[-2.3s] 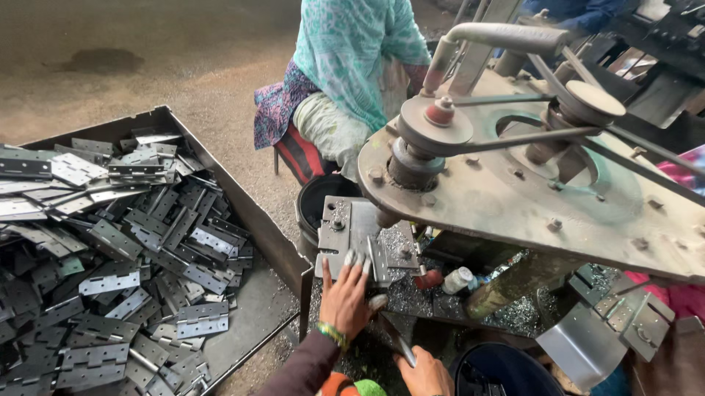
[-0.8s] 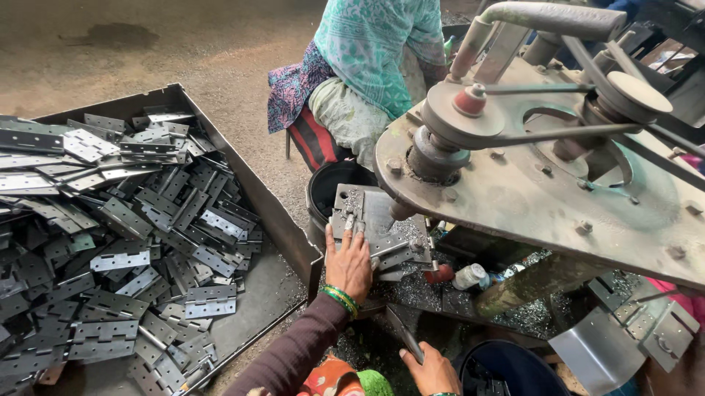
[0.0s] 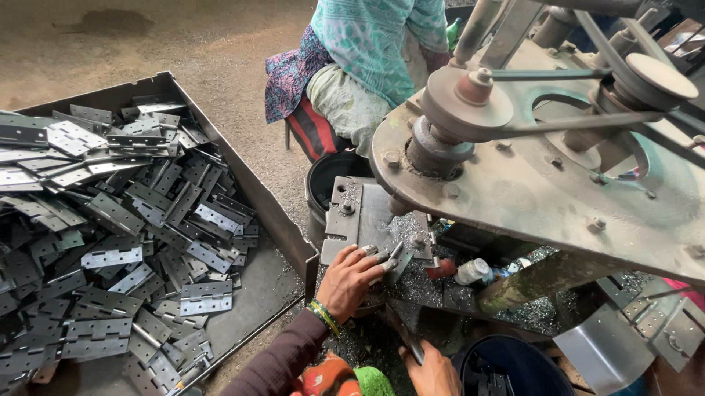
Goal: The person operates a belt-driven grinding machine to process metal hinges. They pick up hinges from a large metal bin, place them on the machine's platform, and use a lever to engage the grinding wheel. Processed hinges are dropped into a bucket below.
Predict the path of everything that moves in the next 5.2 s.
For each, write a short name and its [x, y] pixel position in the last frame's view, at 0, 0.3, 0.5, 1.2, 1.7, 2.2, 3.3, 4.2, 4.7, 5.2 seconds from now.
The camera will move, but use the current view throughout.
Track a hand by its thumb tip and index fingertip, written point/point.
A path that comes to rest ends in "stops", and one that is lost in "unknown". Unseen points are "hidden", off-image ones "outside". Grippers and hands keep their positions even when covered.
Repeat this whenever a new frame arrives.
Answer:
metal machine lever: [405, 335] [404, 335] [405, 336] [403, 339] [398, 341] [396, 341] [402, 340] [403, 344] [414, 330] [408, 321]
steel hinge: [393, 259] [380, 247] [379, 247] [378, 241] [376, 241] [374, 239] [378, 218] [381, 206] hidden hidden
left hand: [368, 280]/[389, 262] [376, 274]/[377, 251] [383, 273]/[368, 245] [373, 274]/[367, 246] [372, 269]/[366, 245] [365, 269]/[366, 248] [370, 244]/[370, 231] [371, 243]/[373, 231] [383, 254]/[380, 229] [208, 342]/[158, 333]
right hand: [403, 349]/[412, 346] [404, 352]/[414, 353] [402, 350]/[414, 355] [397, 352]/[412, 363] [392, 351]/[406, 368] [391, 350]/[400, 370] [398, 351]/[418, 374] [400, 354]/[408, 361] [414, 349]/[426, 352] [343, 376]/[303, 385]

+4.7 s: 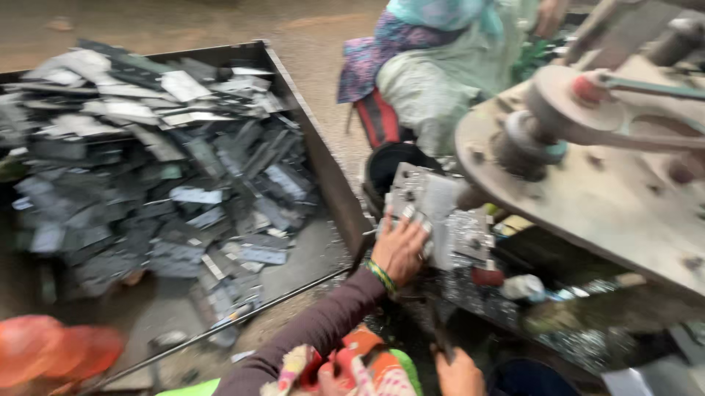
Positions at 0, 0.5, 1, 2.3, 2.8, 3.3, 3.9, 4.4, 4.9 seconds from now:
metal machine lever: [438, 330] [441, 315] [441, 315] [443, 334] [440, 335] [433, 334] [428, 331] [422, 335] [422, 336]
steel hinge: hidden hidden hidden [323, 256] [324, 257] [398, 242] [422, 248] [423, 232] [428, 224]
steel hinge: hidden hidden hidden [332, 261] [331, 264] [297, 271] stops
left hand: [427, 248]/[429, 222] [248, 291]/[210, 272] [256, 288]/[212, 282] [321, 254]/[314, 242] [320, 254]/[319, 238] [381, 259]/[400, 246] [407, 284]/[410, 246] [423, 260]/[420, 224] [428, 247]/[421, 223]
right hand: [435, 348]/[445, 355] [370, 349]/[330, 349] [310, 372]/[303, 357] [436, 347]/[445, 360] [431, 348]/[442, 360] [427, 349]/[438, 365] [421, 346]/[440, 350] [415, 346]/[428, 357] [420, 346]/[430, 362]

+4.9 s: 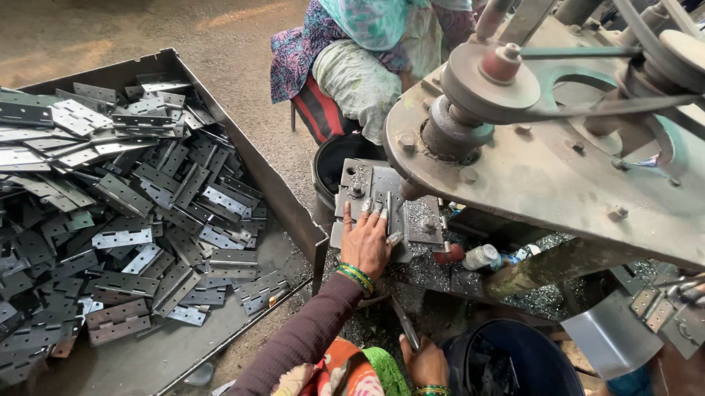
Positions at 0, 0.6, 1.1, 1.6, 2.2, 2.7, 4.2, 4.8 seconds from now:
metal machine lever: [404, 322] [405, 325] [407, 320] [416, 315] [418, 317] [414, 327] [420, 320] [419, 327]
steel hinge: [388, 213] [386, 204] [387, 192] stops
left hand: [392, 236]/[381, 213] [385, 227]/[379, 205] [384, 217]/[382, 204] [379, 213]/[381, 199] [376, 210]/[382, 192] [378, 210]/[382, 199] [380, 210]/[384, 201] [383, 213]/[385, 192]
right hand: [404, 332]/[417, 344] [401, 335]/[413, 349] [408, 334]/[424, 349] [413, 332]/[426, 343] [415, 332]/[430, 346] [409, 339]/[423, 351] [419, 337]/[434, 351] [417, 342]/[432, 354]

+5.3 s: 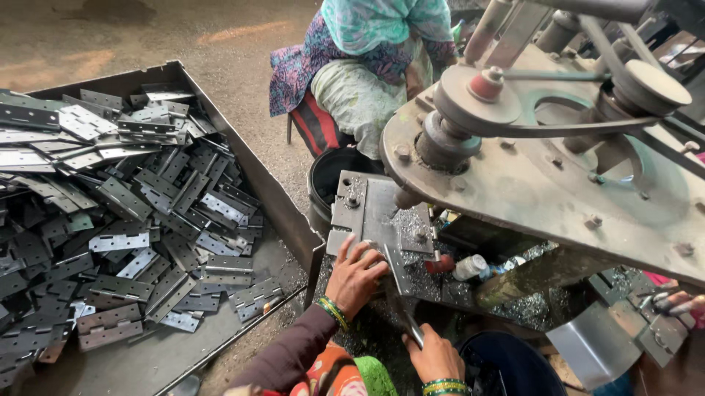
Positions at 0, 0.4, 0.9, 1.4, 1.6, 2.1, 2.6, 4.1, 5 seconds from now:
metal machine lever: [410, 322] [406, 322] [405, 321] [405, 326] [404, 325] [405, 326] [400, 331] [398, 336] [405, 333]
steel hinge: [388, 267] [387, 236] [385, 245] [382, 241] [380, 236] [381, 240] [380, 236] [382, 214] [382, 208]
left hand: [375, 277]/[387, 264] [404, 265]/[392, 240] [385, 279]/[378, 238] [386, 266]/[376, 229] [388, 263]/[374, 222] [384, 270]/[373, 234] [377, 257]/[373, 230] [374, 240]/[373, 225] [368, 234]/[373, 232]
right hand: [405, 337]/[420, 340] [404, 338]/[418, 341] [400, 336]/[418, 339] [399, 336]/[414, 342] [400, 339]/[412, 347] [403, 342]/[416, 350] [398, 346]/[412, 360] [397, 345]/[406, 356] [399, 344]/[416, 360]

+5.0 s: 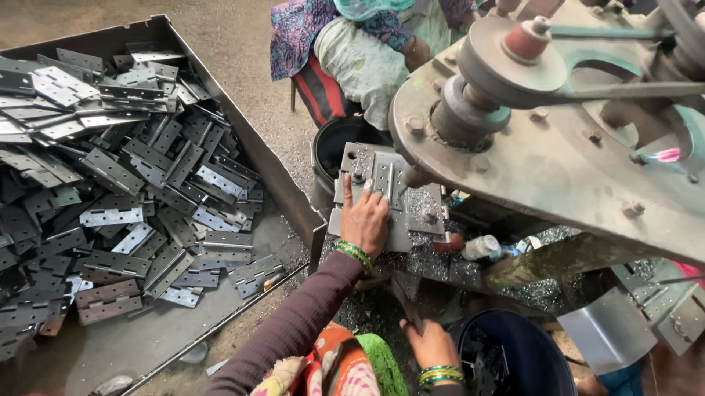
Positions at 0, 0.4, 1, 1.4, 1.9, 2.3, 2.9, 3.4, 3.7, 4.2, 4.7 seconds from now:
metal machine lever: [409, 308] [402, 312] [409, 306] [421, 301] [424, 302] [419, 304] [416, 299] [411, 296] [416, 299] [420, 302] [415, 304]
steel hinge: hidden hidden hidden hidden hidden hidden hidden hidden [216, 274] [226, 248] [227, 242]
left hand: [374, 209]/[379, 207] [379, 196]/[382, 198] [390, 215]/[385, 189] [345, 281]/[353, 265] [253, 241]/[253, 221] [234, 238]/[234, 232] [228, 250]/[220, 236] [244, 256]/[228, 231] [235, 277]/[233, 249] [216, 260]/[210, 243] [217, 260]/[218, 237]
right hand: [403, 319]/[419, 333] [401, 321]/[409, 330] [404, 319]/[420, 336] [412, 311]/[424, 315] [416, 314]/[427, 325] [414, 317]/[425, 323] [408, 311]/[418, 320] [405, 309]/[416, 316] [410, 311]/[422, 318] [414, 314]/[426, 323] [409, 317]/[421, 324]

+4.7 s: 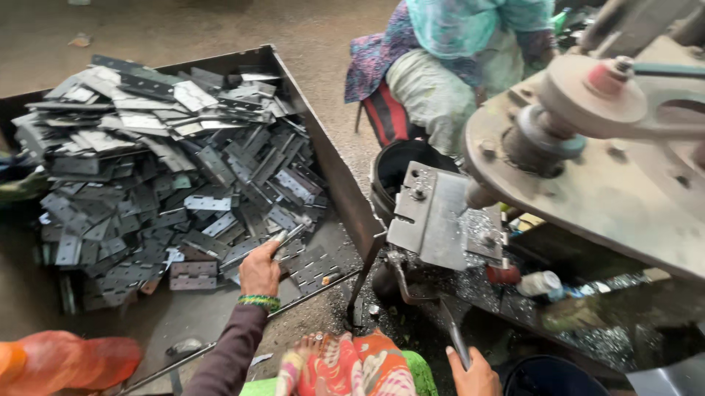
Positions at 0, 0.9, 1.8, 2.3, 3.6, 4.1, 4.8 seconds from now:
metal machine lever: [456, 337] [457, 327] [442, 339] [448, 332] [444, 341] [454, 330] [437, 340]
steel hinge: [286, 241] [437, 240] [441, 234] [441, 225] [443, 206] stops
left hand: [276, 255]/[280, 236] [434, 262]/[419, 236] [440, 259]/[432, 237] [435, 250]/[432, 222] [429, 224]/[431, 222] [427, 227]/[432, 227] [428, 221]/[431, 223]
right hand: [449, 349]/[461, 359] [445, 341]/[465, 340] [439, 346]/[454, 366] [446, 351]/[458, 366] [440, 352]/[458, 374] [448, 345]/[463, 356] [436, 350]/[451, 369]

